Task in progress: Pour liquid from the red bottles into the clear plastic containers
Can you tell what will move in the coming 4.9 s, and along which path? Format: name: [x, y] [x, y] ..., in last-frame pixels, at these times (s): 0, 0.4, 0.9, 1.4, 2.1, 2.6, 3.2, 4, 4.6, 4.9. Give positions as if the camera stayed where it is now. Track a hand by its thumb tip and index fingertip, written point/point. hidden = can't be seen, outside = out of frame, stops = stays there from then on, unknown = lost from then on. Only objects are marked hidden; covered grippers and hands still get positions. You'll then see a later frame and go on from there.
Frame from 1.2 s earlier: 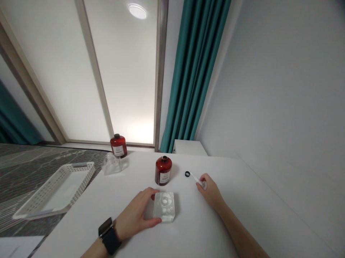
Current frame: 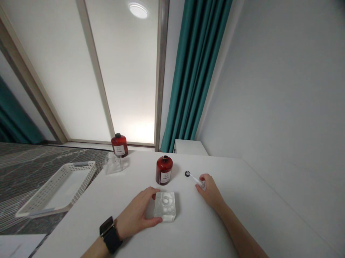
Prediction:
clear square plastic container: [165, 206] [165, 206] [165, 206] [166, 205] [178, 194] [179, 197] [182, 194] [181, 190] [184, 190] [186, 190]
red bottle with white label: [164, 171] [164, 171] [164, 171] [164, 171] [164, 171] [156, 171] [139, 167] [158, 182] [159, 185] [160, 186]
left hand: [157, 219]/[162, 196] [157, 219]/[162, 196] [159, 221]/[162, 195] [160, 221]/[162, 195] [165, 177]/[159, 157] [159, 181]/[157, 163] [137, 164]/[138, 160] [161, 195]/[160, 172] [161, 197]/[163, 171] [161, 199]/[163, 172]
right hand: [199, 185]/[200, 181] [201, 183]/[201, 177] [171, 225]/[169, 188] [167, 222]/[165, 192] [179, 204]/[181, 182] [179, 207]/[180, 184] [182, 202]/[185, 182] [182, 199]/[186, 179] stops

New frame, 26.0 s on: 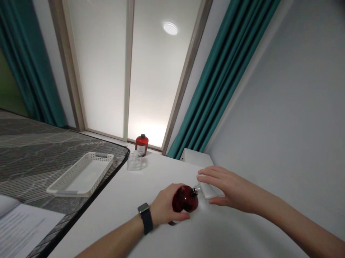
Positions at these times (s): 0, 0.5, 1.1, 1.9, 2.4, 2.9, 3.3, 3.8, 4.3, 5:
clear square plastic container: [211, 191] [211, 192] [211, 189] [210, 187] [209, 186] [208, 180] [194, 170] [193, 172] [180, 169] [177, 171]
red bottle with white label: [184, 201] [184, 202] [185, 203] [184, 201] [184, 201] [185, 203] [186, 203] [188, 207] [188, 207] [189, 195]
left hand: [188, 219]/[187, 188] [188, 221]/[187, 188] [190, 221]/[188, 188] [189, 219]/[187, 186] [188, 218]/[187, 187] [188, 220]/[187, 191] [189, 221]/[186, 189] [191, 187]/[185, 159] [178, 177]/[174, 157] [173, 181]/[183, 160]
right hand: [210, 203]/[196, 183] [211, 204]/[196, 184] [212, 203]/[196, 182] [213, 201]/[194, 178] [212, 199]/[200, 171] [207, 182]/[210, 169] [201, 172]/[200, 163] [195, 177]/[199, 160] [187, 214]/[200, 177] [186, 202]/[190, 178]

